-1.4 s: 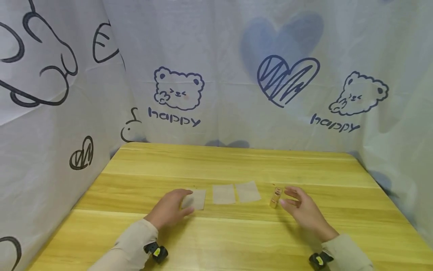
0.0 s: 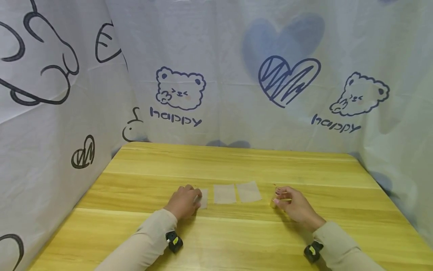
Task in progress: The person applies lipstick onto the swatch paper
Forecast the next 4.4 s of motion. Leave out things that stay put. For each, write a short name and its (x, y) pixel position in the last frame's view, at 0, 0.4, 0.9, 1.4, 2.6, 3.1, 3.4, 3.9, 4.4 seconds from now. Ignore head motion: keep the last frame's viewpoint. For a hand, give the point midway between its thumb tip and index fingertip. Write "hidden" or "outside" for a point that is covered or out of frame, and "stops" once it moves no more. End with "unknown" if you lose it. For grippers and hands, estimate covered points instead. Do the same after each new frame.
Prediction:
red lipstick in silver tube: (278, 194) (278, 195) (277, 193) (276, 189) (252, 193) (249, 196) (247, 196) (244, 195) (243, 196)
clear lipstick cap: (275, 202) (274, 203) (273, 201) (273, 197) (243, 190) (239, 194) (237, 194) (233, 194) (232, 195)
left hand: (201, 197) (202, 196) (201, 196) (210, 192) (231, 189) (234, 191) (234, 191) (231, 191) (234, 194)
right hand: (270, 193) (270, 191) (269, 189) (265, 186) (243, 190) (241, 192) stops

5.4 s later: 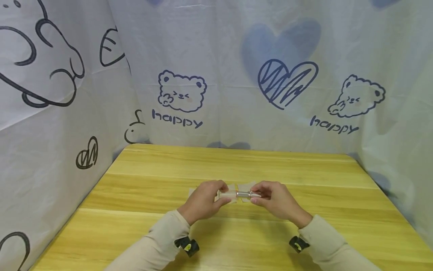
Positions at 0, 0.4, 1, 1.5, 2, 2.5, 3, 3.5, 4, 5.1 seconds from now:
clear lipstick cap: (225, 194) (224, 192) (220, 199) (220, 209) (220, 213) (219, 215) stops
left hand: (228, 192) (224, 191) (218, 200) (219, 209) (218, 213) (218, 215) (225, 202) (238, 191) (241, 190) (240, 186)

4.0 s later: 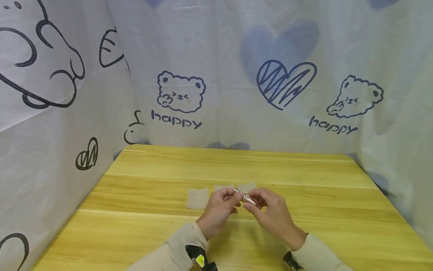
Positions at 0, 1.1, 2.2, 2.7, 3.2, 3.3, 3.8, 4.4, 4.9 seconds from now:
red lipstick in silver tube: (246, 197) (244, 195) (243, 191) (243, 191) (242, 191) (241, 190) (238, 186) (234, 184) (226, 185)
left hand: (240, 190) (239, 187) (239, 183) (239, 182) (238, 183) (237, 183) (224, 183) (203, 189) (196, 195)
right hand: (243, 197) (243, 194) (247, 191) (244, 191) (243, 191) (242, 190) (240, 186) (235, 184) (228, 183)

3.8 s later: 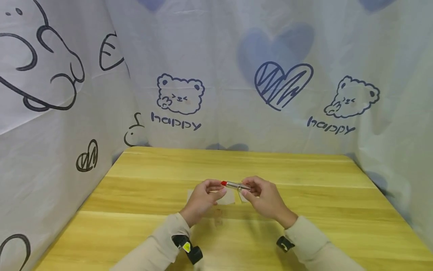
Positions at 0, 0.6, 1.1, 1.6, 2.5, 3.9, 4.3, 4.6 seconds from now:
red lipstick in silver tube: (237, 186) (233, 184) (226, 185) (218, 185) (210, 188) (208, 189) stops
left hand: (223, 183) (203, 189) (196, 196) (194, 198) stops
right hand: (238, 186) (234, 184) (227, 183) (218, 184) (210, 186) (206, 187) stops

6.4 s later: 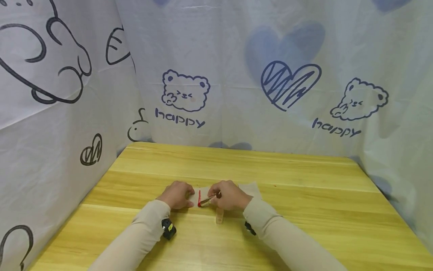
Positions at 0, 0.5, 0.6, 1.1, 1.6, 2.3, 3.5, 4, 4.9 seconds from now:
red lipstick in silver tube: (209, 199) (210, 199) (210, 199) (217, 187) (226, 178) (232, 181) (232, 185) (232, 188) (232, 194)
left hand: (194, 196) (195, 196) (194, 196) (194, 194) (203, 189) (220, 191) stops
right hand: (208, 196) (209, 196) (209, 195) (216, 184) (224, 175) (230, 177) (230, 181) (231, 183) (230, 188)

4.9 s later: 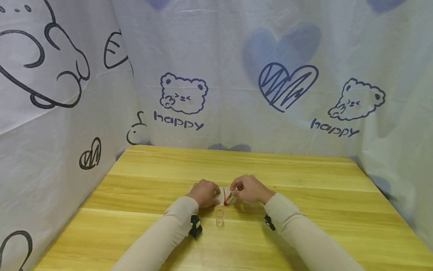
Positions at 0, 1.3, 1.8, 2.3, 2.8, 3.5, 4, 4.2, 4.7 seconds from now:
red lipstick in silver tube: (231, 196) (249, 177) (252, 181) (252, 183) (253, 185) (255, 193) (256, 194) (259, 189) (258, 184)
left hand: (219, 194) (237, 196) (242, 202) (242, 203) (242, 203) (242, 203) (241, 204) (241, 203) (239, 191)
right hand: (229, 190) (246, 174) (249, 176) (249, 179) (250, 181) (252, 187) (253, 187) (256, 183) (261, 182)

